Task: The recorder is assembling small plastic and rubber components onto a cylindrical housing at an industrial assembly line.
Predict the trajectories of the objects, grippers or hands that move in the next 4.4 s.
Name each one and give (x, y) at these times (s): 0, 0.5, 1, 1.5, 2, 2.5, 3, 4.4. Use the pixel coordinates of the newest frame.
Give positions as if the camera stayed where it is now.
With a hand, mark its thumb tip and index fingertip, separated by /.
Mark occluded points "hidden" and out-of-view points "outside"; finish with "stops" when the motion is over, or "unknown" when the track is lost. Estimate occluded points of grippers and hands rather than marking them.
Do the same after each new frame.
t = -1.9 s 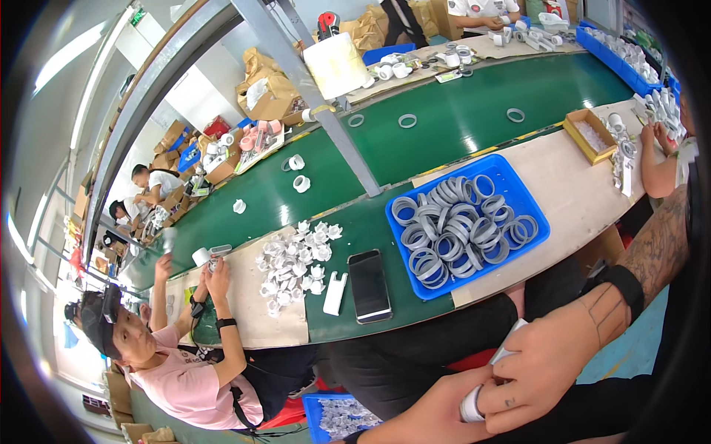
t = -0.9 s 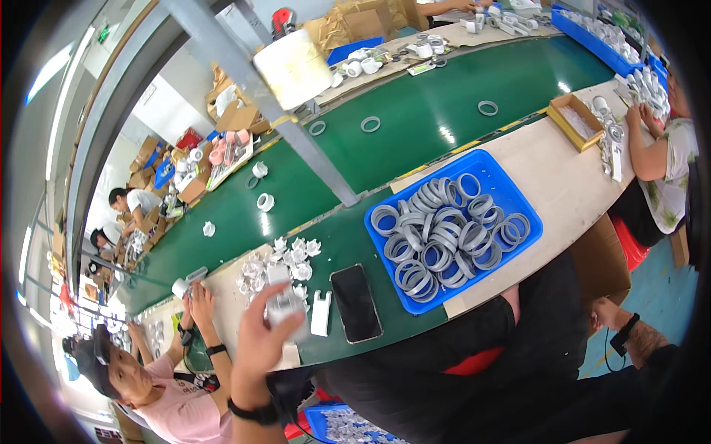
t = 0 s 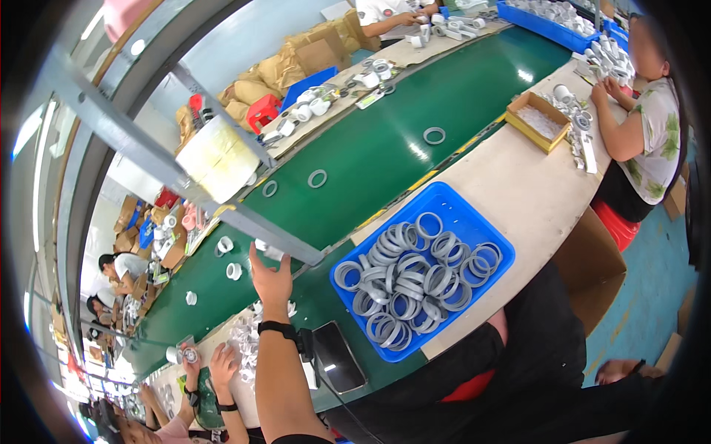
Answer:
left hand: (290, 261)/(261, 247) (381, 406)/(372, 405) (495, 321)/(479, 313) (493, 318)/(471, 319) (495, 315)/(474, 323) (494, 327)/(470, 329) (496, 323)/(474, 302) (497, 338)/(473, 330)
right hand: (602, 378)/(601, 383) (558, 276)/(554, 267) (568, 287)/(569, 281) (575, 283)/(575, 283) (542, 193)/(545, 189) (519, 200)/(522, 198) (517, 202)/(523, 200) (539, 172)/(540, 130)

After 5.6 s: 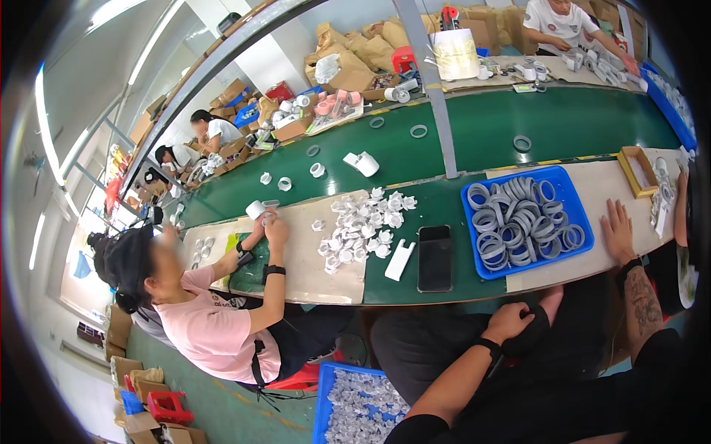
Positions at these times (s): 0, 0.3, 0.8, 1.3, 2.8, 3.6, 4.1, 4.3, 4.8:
left hand: (534, 316)/(528, 311) (535, 318)/(529, 310) (539, 322)/(527, 315) (542, 327)/(532, 316) (546, 325)/(529, 319) (541, 323)/(526, 319) (540, 321)/(531, 316) (538, 320)/(530, 315) (462, 300)/(457, 298)

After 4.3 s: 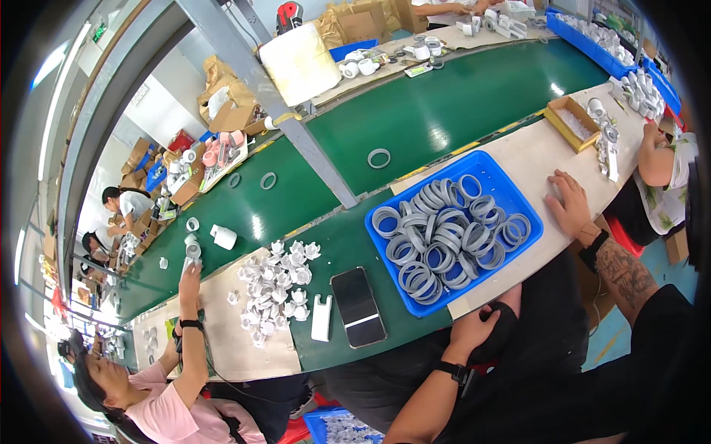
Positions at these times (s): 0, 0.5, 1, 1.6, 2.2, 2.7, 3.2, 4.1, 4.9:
black smartphone: (358, 307) (358, 307) (361, 294) stops
flat white notched plastic piece: (321, 319) (321, 319) (321, 319) (321, 319) (321, 319) (321, 319) (316, 301) hidden (318, 311)
left hand: (501, 315)/(491, 311) (404, 343)/(396, 345) (388, 320)/(353, 309) unknown
right hand: (555, 201)/(557, 182) (554, 202)/(556, 183) (554, 204)/(555, 182) (553, 204)/(555, 182) (553, 205)/(554, 182) (555, 201)/(556, 180) (556, 203)/(556, 181) (556, 201)/(557, 179) (573, 189)/(576, 166)

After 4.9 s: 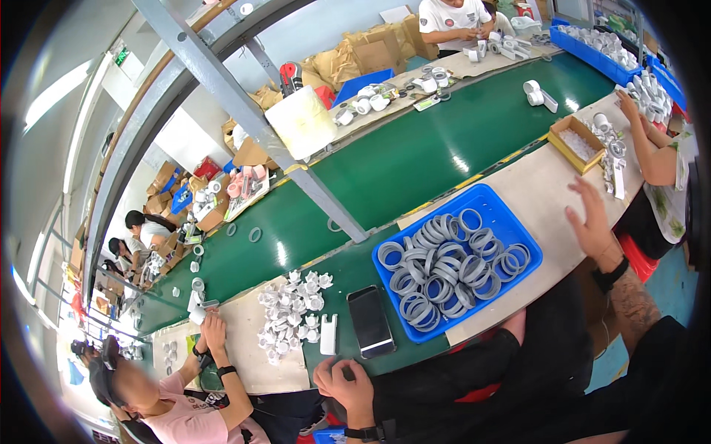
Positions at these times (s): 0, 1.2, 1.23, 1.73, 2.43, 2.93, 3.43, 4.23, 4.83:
left hand: (356, 367)/(351, 368) (366, 349)/(358, 352) (369, 345)/(360, 348) (358, 361)/(347, 371) (360, 361)/(352, 369) (358, 362)/(354, 367) (355, 363)/(350, 365) (355, 361)/(348, 363) (354, 361)/(341, 361)
right hand: (575, 213)/(578, 189) (605, 212)/(605, 159) (624, 207)/(621, 139) (425, 234)/(436, 200) (528, 275)/(523, 252) (426, 239)/(413, 204) (527, 231)/(513, 211) (509, 174)/(501, 165) (548, 232)/(549, 207)

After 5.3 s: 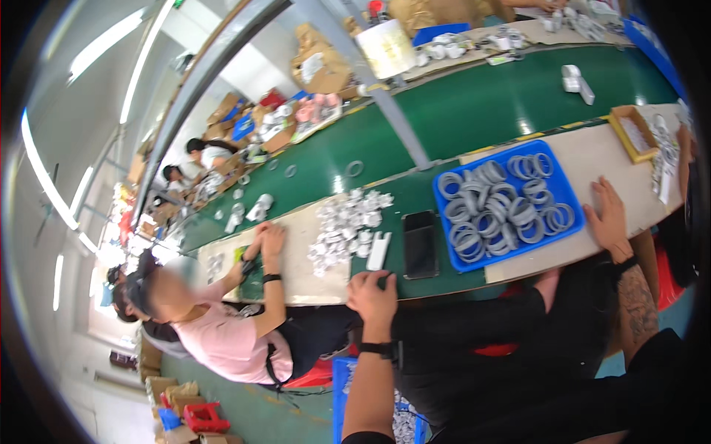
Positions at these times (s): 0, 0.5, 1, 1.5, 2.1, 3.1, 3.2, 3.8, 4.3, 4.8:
white cylindrical housing with handle: (575, 82) (575, 82) (575, 82) (575, 82) (575, 82) (541, 79) (541, 80) (616, 150) (523, 240) (519, 253)
left hand: (392, 279)/(385, 276) (392, 296)/(390, 298) (466, 318)/(462, 313) (499, 304)/(496, 303) (490, 306)/(489, 296) (505, 304)/(503, 290) (506, 299)/(503, 284) (511, 331)/(512, 326) (502, 284)/(477, 240) (499, 281)/(477, 247)
right hand: (593, 212)/(598, 186) (594, 212)/(599, 186) (598, 212)/(602, 187) (591, 219)/(598, 194) (588, 210)/(597, 187) (562, 101)/(549, 84) (567, 99)/(557, 80) (573, 205)/(544, 208) (506, 231)/(490, 222) (505, 258)/(492, 236)

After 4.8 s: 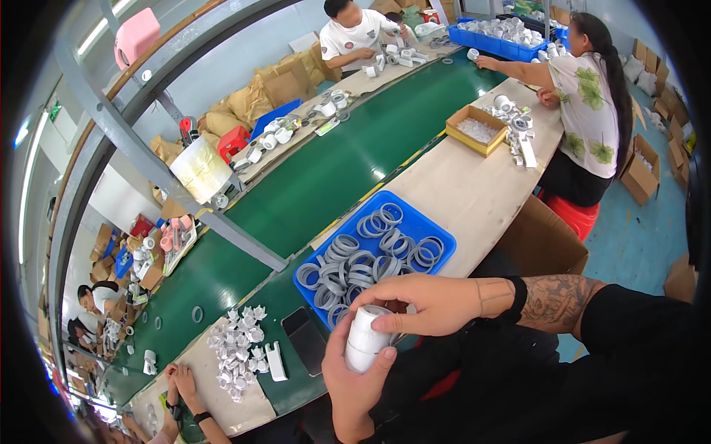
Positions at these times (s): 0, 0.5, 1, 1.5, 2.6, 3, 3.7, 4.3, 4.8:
white cylindrical housing with handle: (369, 337) (398, 351) (413, 358) (351, 412) (298, 294) (267, 265) (274, 310) (296, 325) (291, 331)
left hand: (390, 347)/(355, 325) (409, 377)/(421, 361) (413, 379)/(420, 360) (409, 403)/(430, 359) (347, 287)/(309, 266) (328, 267)/(310, 255) (358, 296)/(335, 287) (391, 308)/(372, 304) (374, 308)/(349, 301)
right hand: (380, 328)/(360, 312) (343, 407)/(321, 429) (321, 394)/(289, 397) (437, 406)/(396, 380) (307, 296)/(303, 279) (284, 268)/(297, 251) (319, 309)/(333, 295) (354, 321)/(369, 306) (339, 328)/(342, 304)

